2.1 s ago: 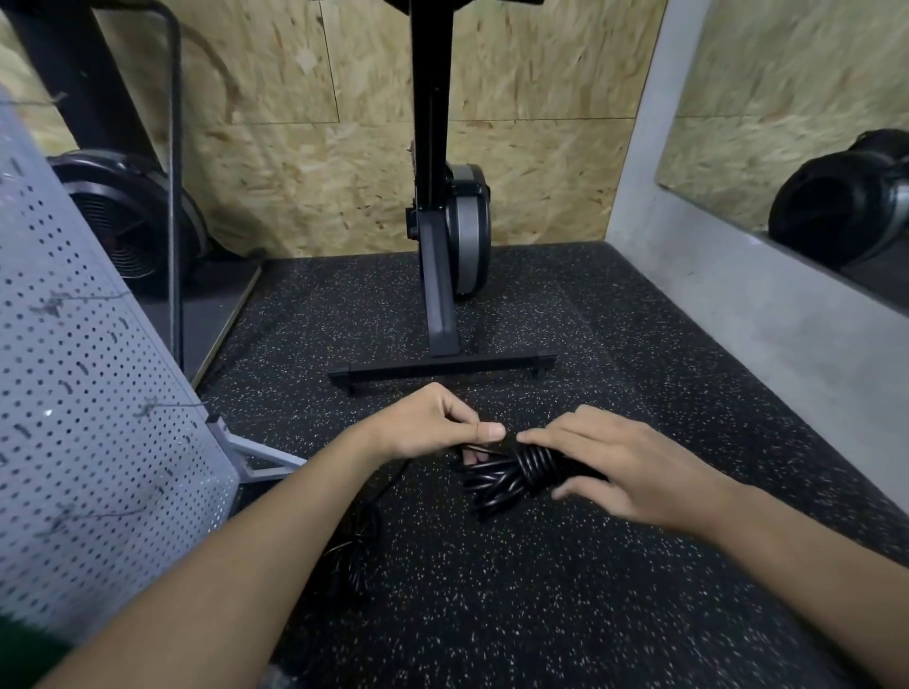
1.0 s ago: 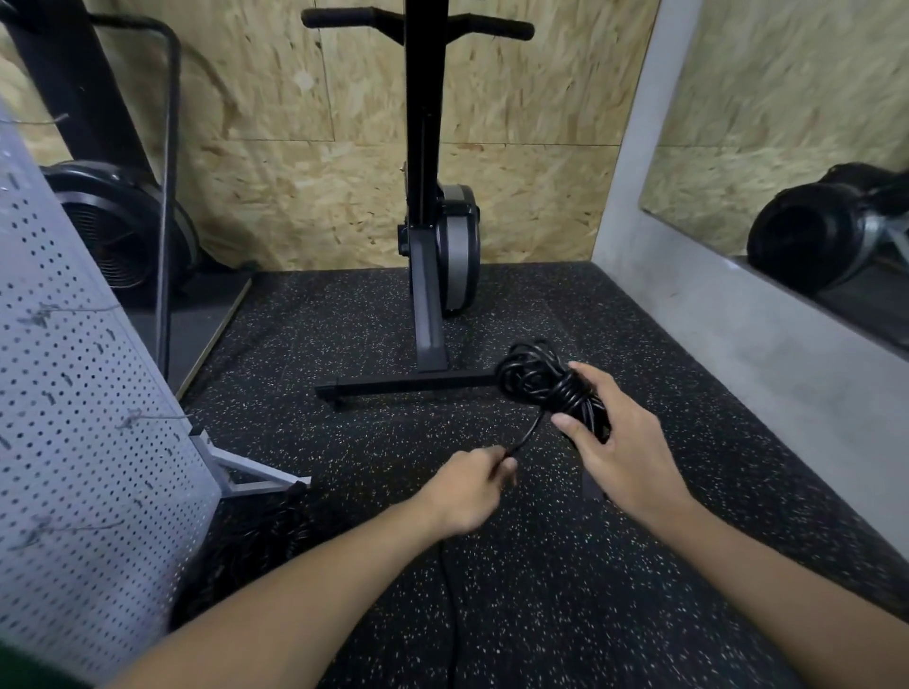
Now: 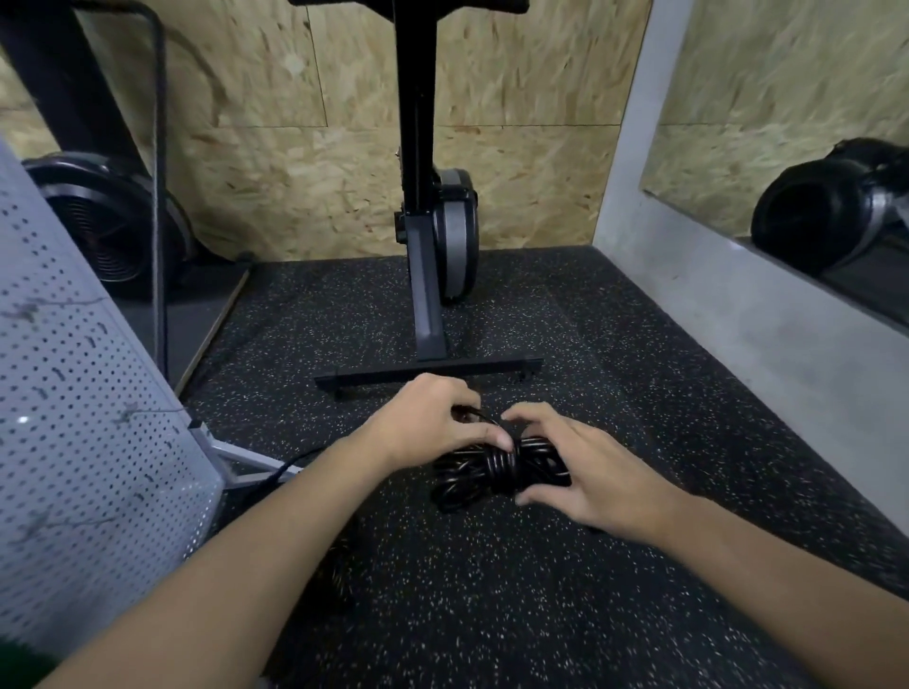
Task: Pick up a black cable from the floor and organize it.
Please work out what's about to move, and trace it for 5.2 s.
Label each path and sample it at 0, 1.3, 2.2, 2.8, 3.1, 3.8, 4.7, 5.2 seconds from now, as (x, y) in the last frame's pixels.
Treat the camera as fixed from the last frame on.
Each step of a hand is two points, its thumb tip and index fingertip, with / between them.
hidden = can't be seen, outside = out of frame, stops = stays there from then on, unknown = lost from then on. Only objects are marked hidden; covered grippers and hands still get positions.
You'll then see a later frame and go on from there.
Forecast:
black coiled cable: (501, 469) (542, 412) (481, 487) (527, 392) (535, 403) (536, 397) (536, 407) (519, 417)
left hand: (515, 439)/(467, 428) (530, 455)/(528, 470) (482, 417)/(473, 412) (491, 420)/(498, 414) (516, 426)/(512, 409) (509, 392)/(519, 368) (504, 403)/(509, 363) (492, 409)/(481, 401)
right hand: (516, 497)/(503, 418) (548, 433)/(555, 380) (503, 517)/(480, 428) (524, 424)/(542, 379) (525, 424)/(550, 392) (524, 423)/(540, 388) (514, 449)/(528, 391) (503, 461)/(510, 400)

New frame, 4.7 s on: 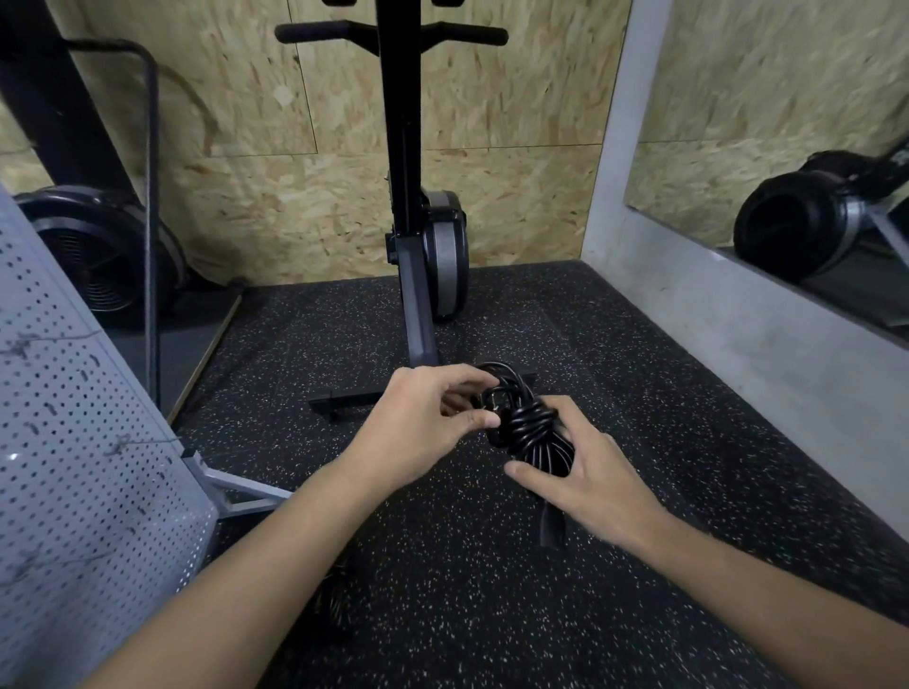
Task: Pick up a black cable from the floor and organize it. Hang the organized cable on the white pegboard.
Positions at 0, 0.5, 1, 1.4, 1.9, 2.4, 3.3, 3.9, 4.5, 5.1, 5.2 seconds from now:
black coiled cable: (528, 425) (509, 436) (513, 430) (513, 422) (512, 412) (514, 439) (489, 462) (395, 434) (259, 417) (201, 418) (194, 417)
left hand: (497, 422)/(500, 383) (485, 428)/(474, 421) (496, 409)/(496, 388) (493, 401)/(496, 374) (469, 389)/(466, 389) (460, 449)/(481, 416) (453, 469)/(452, 442) (382, 449)/(375, 423) (212, 465)/(205, 463) (191, 457)/(132, 428) (191, 455)/(126, 420)
right hand: (508, 467)/(520, 409) (497, 480)/(503, 418) (497, 464)/(508, 418) (491, 455)/(508, 413) (487, 445)/(508, 401) (510, 465)/(511, 435) (486, 490)/(489, 460) (395, 469)/(412, 430) (264, 451)/(278, 411) (214, 453)/(212, 416) (208, 455)/(206, 417)

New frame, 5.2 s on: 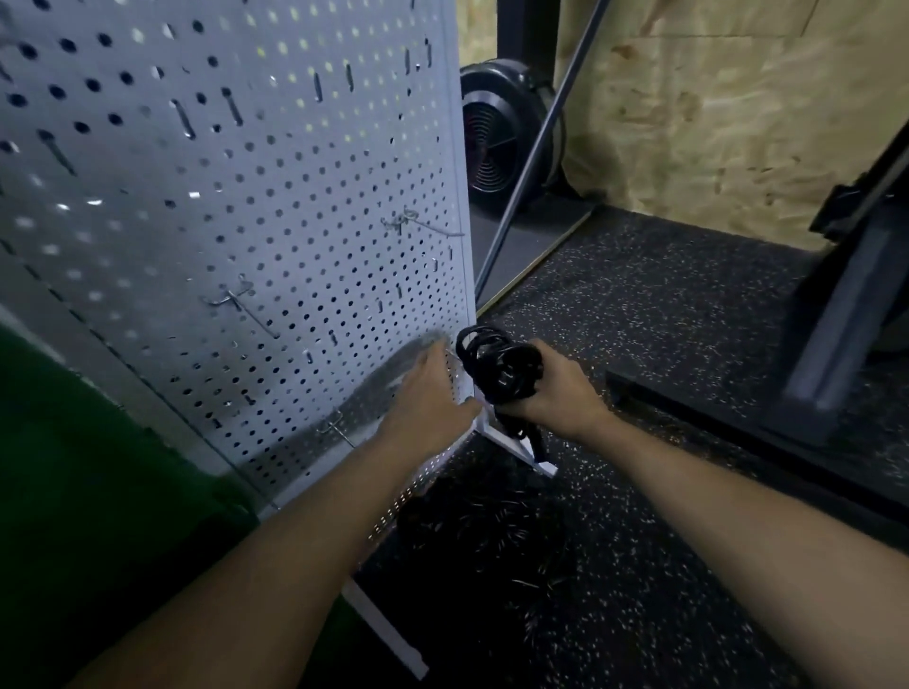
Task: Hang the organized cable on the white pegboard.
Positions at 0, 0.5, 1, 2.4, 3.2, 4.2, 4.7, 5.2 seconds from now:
black coiled cable: (503, 368) (480, 375) (468, 377) stops
black coiled cable: hidden hidden hidden hidden (409, 476) (382, 473) (373, 477) (372, 477)
left hand: (481, 403)/(448, 331) (480, 404)/(449, 326) (464, 414)/(444, 340) (476, 533)/(463, 514) (381, 380)/(359, 419) (390, 491)/(388, 411) (361, 495)/(385, 432) (361, 490)/(386, 432)
right hand: (495, 408)/(511, 363) (477, 415)/(490, 369) (474, 418)/(487, 364) (570, 585)/(537, 485) (397, 538)/(437, 459) (372, 520)/(387, 449) (355, 520)/(379, 446) (355, 525)/(368, 434)

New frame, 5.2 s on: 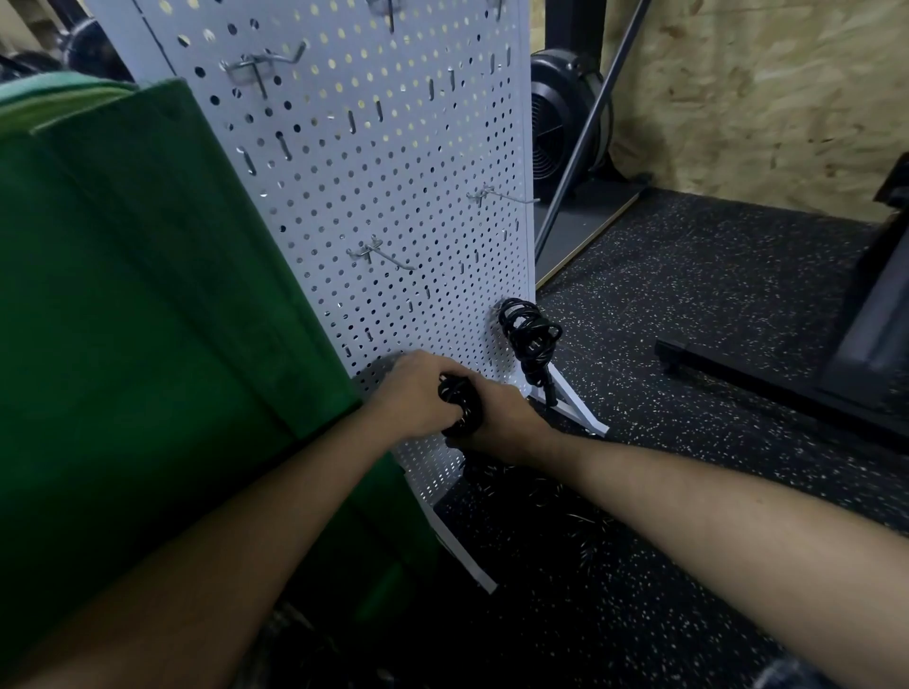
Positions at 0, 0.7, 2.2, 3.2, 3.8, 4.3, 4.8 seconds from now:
black coiled cable: hidden hidden (574, 493) (577, 362) (578, 227) (577, 214) (547, 212)
left hand: (455, 408)/(472, 367) (435, 406)/(461, 362) (545, 499)/(535, 481) (524, 276)/(527, 264) (518, 273)/(506, 202) (511, 261)/(510, 180) (508, 264)/(507, 177)
right hand: (447, 442)/(452, 374) (455, 438)/(472, 374) (603, 522)/(586, 473) (572, 412)/(595, 349) (547, 258)/(589, 230) (543, 243)/(582, 215) (520, 241)/(541, 213)

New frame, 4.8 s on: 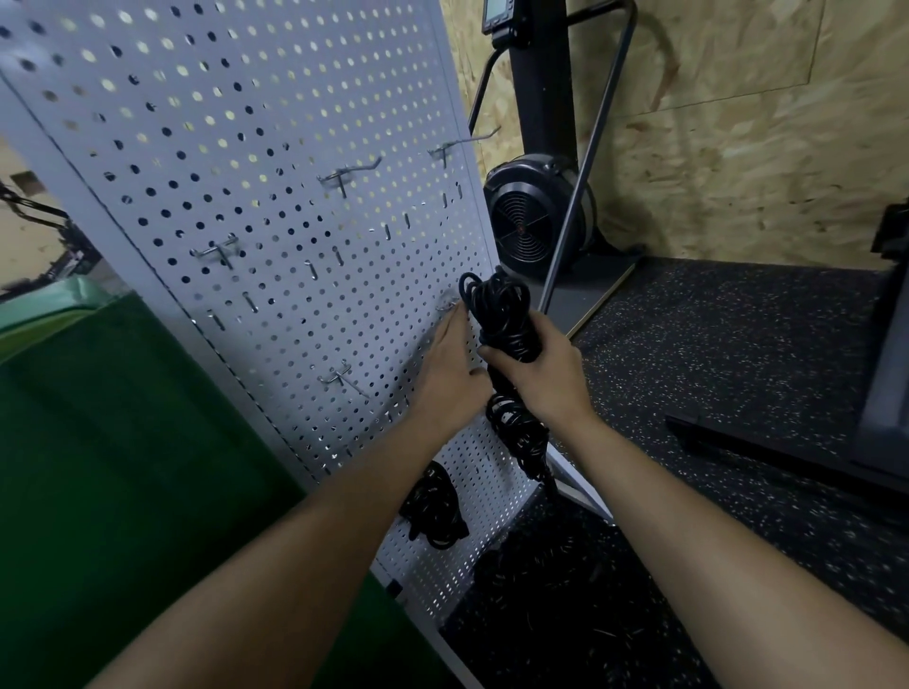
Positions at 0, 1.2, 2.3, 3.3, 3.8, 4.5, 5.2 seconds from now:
black coiled cable: (504, 321) (486, 337) stops
black coiled cable: hidden (576, 580) (549, 573) (415, 408) (393, 412) (383, 415) (380, 427)
left hand: (474, 372)/(465, 293) (554, 609)/(549, 571) (544, 559)/(534, 551) (292, 381)/(334, 336) (324, 406)/(359, 354) (345, 406)/(366, 361) (487, 450)/(507, 394)
right hand: (482, 350)/(502, 320) (604, 611)/(587, 547) (561, 616)/(545, 527) (381, 469)/(427, 395) (359, 462)/(405, 399) (342, 466)/(388, 394) (466, 512)/(489, 425)

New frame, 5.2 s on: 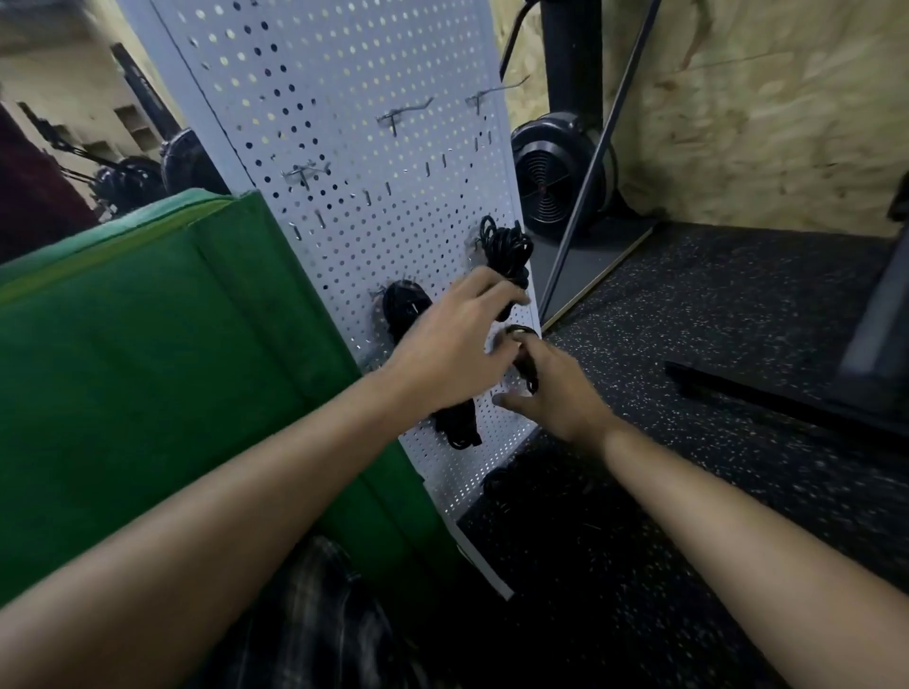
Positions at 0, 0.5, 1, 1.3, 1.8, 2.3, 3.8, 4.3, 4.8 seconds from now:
black coiled cable: hidden hidden (612, 520) (606, 515) (575, 382) (557, 244) (411, 122) (444, 136) (432, 123)
left hand: (508, 332)/(525, 293) (573, 459)/(576, 436) (603, 571)/(583, 535) (594, 547)/(584, 517) (565, 385)/(591, 327) (457, 159)/(484, 110) (370, 148)/(390, 100) (391, 150)/(403, 77) (379, 147)/(407, 95)
right hand: (487, 399)/(508, 337) (598, 484)/(592, 433) (636, 543)/(609, 485) (625, 544)/(600, 479) (567, 441)/(578, 389) (535, 280)/(553, 246) (383, 169)/(438, 126) (420, 175)/(470, 136) (404, 170)/(457, 127)

